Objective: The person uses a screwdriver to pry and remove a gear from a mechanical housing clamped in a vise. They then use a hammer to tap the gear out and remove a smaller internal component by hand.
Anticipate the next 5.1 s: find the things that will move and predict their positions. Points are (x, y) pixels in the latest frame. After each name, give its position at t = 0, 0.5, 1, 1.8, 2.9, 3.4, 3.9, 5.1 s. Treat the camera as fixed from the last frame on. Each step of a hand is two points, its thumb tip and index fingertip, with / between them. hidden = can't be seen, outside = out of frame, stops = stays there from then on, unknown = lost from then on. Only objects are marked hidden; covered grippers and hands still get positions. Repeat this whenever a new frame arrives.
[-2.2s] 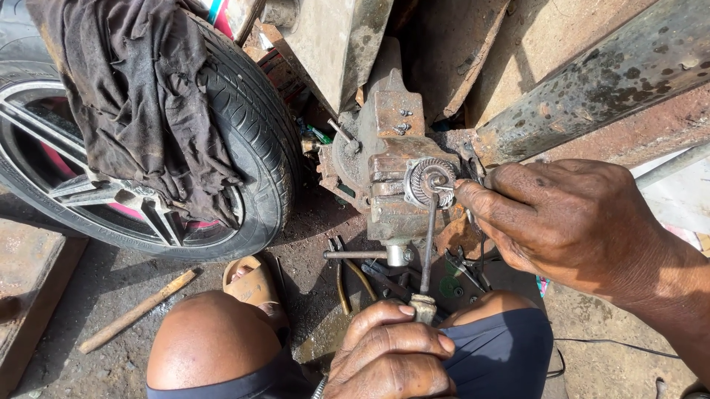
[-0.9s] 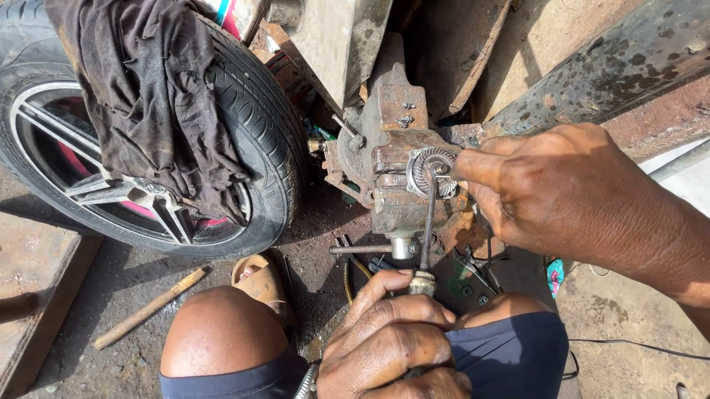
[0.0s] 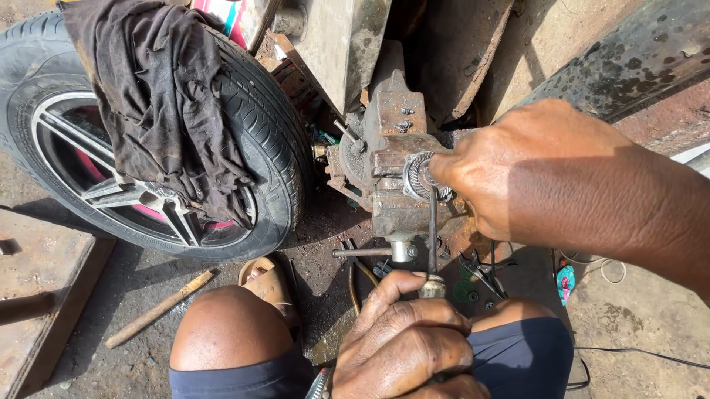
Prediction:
screwdriver with cream handle: (433, 277) (423, 271) (422, 274) (425, 273) (427, 281) (418, 283) (414, 274) (418, 275)
left hand: (463, 369)/(469, 382) (454, 352)/(454, 370) (443, 368)/(454, 363) (448, 361)/(455, 365) (453, 377)/(460, 394) (433, 384)/outside (416, 367)/(447, 374) (431, 345)/(439, 357)
right hand: (475, 210)/(463, 179) (481, 197)/(482, 215) (463, 180)/(472, 201) (457, 174)/(476, 175) (494, 183)/(464, 183) (489, 186)/(471, 185) (486, 157)/(498, 158) (469, 175)/(447, 166)

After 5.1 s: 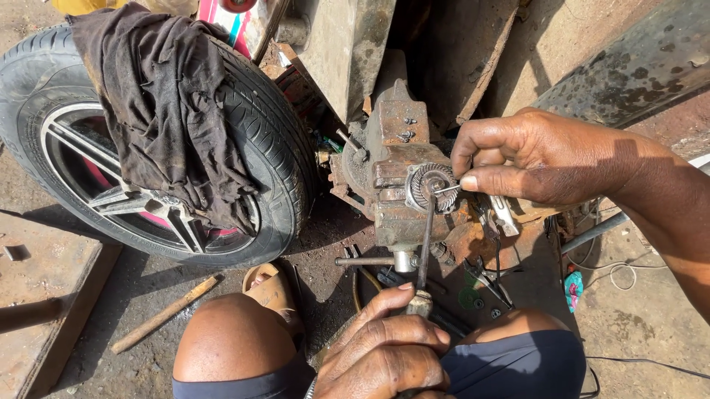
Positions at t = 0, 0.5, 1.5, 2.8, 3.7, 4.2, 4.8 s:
screwdriver with cream handle: (422, 290) (422, 288) (423, 297) (426, 259) (387, 257) (375, 255) (350, 260)
left hand: (435, 363)/(443, 374) (443, 364)/(449, 374) (434, 392)/outside outside/(392, 390) (343, 371)/(352, 378) (334, 350)/(350, 319) (329, 304)/(340, 271)
right hand: (475, 186)/(452, 176) (474, 193)/(443, 183) (468, 191)/(436, 184) (465, 191)/(443, 188) (470, 191)/(443, 180) (463, 195)/(437, 182) (467, 197)/(439, 179)

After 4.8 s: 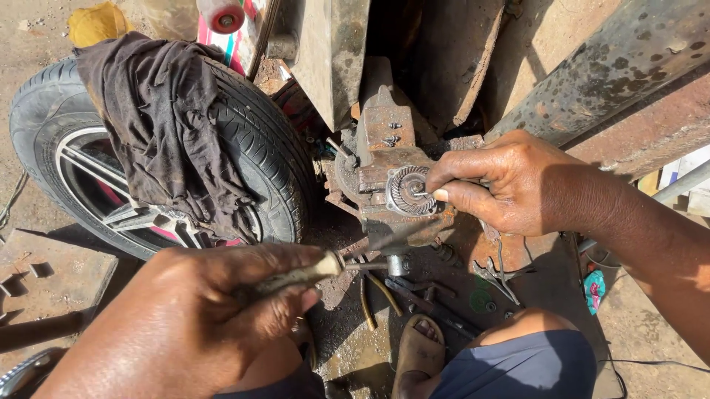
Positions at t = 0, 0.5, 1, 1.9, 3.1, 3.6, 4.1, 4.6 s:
screwdriver with cream handle: (333, 263) (303, 265) (324, 250) (323, 245) (326, 254) (327, 257) (329, 263) (310, 264)
left hand: (311, 307)/(324, 274) (265, 321)/(275, 262) (288, 306)/(297, 247) (297, 292)/(297, 232) (304, 298)/(299, 248) (304, 297)/(302, 254) (310, 305)/(300, 259) (285, 310)/(287, 261)

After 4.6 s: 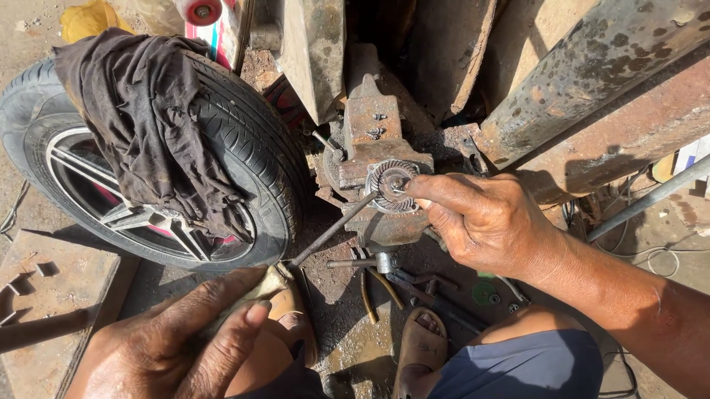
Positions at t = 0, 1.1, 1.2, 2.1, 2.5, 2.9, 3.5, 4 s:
screwdriver with cream handle: (286, 269) (307, 263) (309, 264) (327, 276) (305, 258) (301, 211) (286, 233) (280, 209)
left hand: (259, 318)/(263, 267) (285, 306)/(279, 265) (291, 309)/(284, 269) (298, 319)/(308, 286) (278, 298)/(288, 266) (282, 245)/(278, 221) (255, 267)/(266, 225) (249, 236)/(265, 200)
right hand: (431, 201)/(415, 188) (428, 210)/(411, 196) (426, 211)/(411, 198) (429, 198)/(399, 175) stops

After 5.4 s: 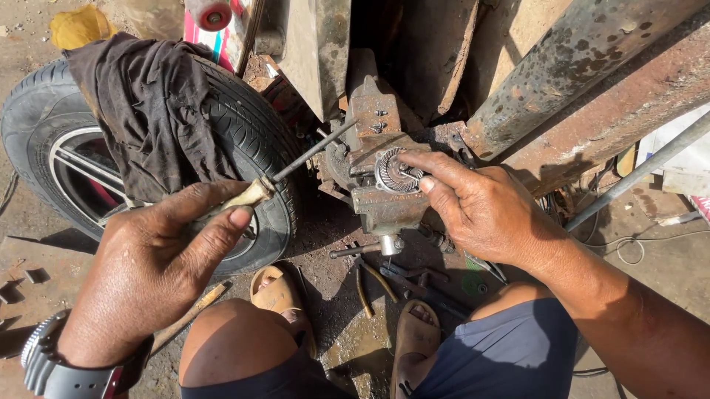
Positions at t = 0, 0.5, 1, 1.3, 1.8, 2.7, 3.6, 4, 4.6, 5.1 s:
screwdriver with cream handle: (268, 184) (284, 209) (329, 237) (441, 253) (498, 209) (509, 176) (505, 169) (519, 186) (504, 239) (504, 260)
thin metal pin: (412, 175) (412, 181) (419, 214) hidden hidden hidden hidden (516, 165) (562, 239) (562, 262)
left hand: (242, 223)/(244, 190) (261, 252)/(266, 218) (314, 291)/(315, 248) (426, 309)/(413, 269) (397, 206)/(385, 169) (411, 195)/(398, 167) (406, 180)/(399, 166) (405, 176)/(400, 167) (413, 169)/(391, 165) (418, 173)/(384, 156)
right hand: (430, 194)/(406, 156) (427, 195)/(412, 157) (437, 230)/(428, 224) (456, 289)/(440, 277) (504, 244)/(491, 220) (573, 216)/(535, 169) (546, 188)/(525, 157) (543, 210)/(542, 176) (505, 268)/(517, 239) (509, 293)/(521, 260)

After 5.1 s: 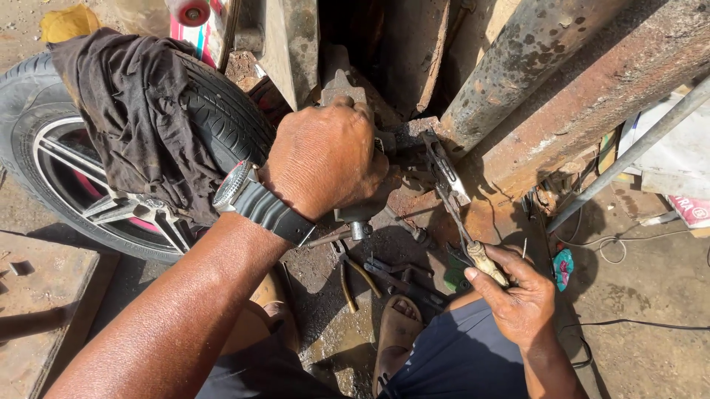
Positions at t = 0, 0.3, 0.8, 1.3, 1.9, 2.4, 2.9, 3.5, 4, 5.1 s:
screwdriver with cream handle: (472, 246) (462, 248) (466, 254) (513, 253) (520, 280) (526, 274) (496, 233) (469, 231) (469, 231) hidden
thin metal pin: (525, 247) (511, 249) (514, 254) (562, 260) hidden hidden hidden hidden hidden hidden
left hand: (383, 157)/(351, 141) (378, 154)/(349, 129) (334, 99)/(320, 95) (326, 87)/(326, 95) (313, 116)/(324, 123) (324, 138)/(323, 130) (324, 155)/(318, 133) (324, 155)/(323, 138) (323, 155)/(322, 149) (359, 177)/(343, 127)
right hand: (476, 278)/(487, 246) (466, 280)/(477, 248) (464, 285)/(477, 254) (507, 280)/(527, 255) (515, 297)/(518, 287) (518, 287)/(523, 282) (496, 236)/(498, 236) (497, 246)/(491, 240) (505, 237)/(513, 233) (367, 171)/(361, 136)

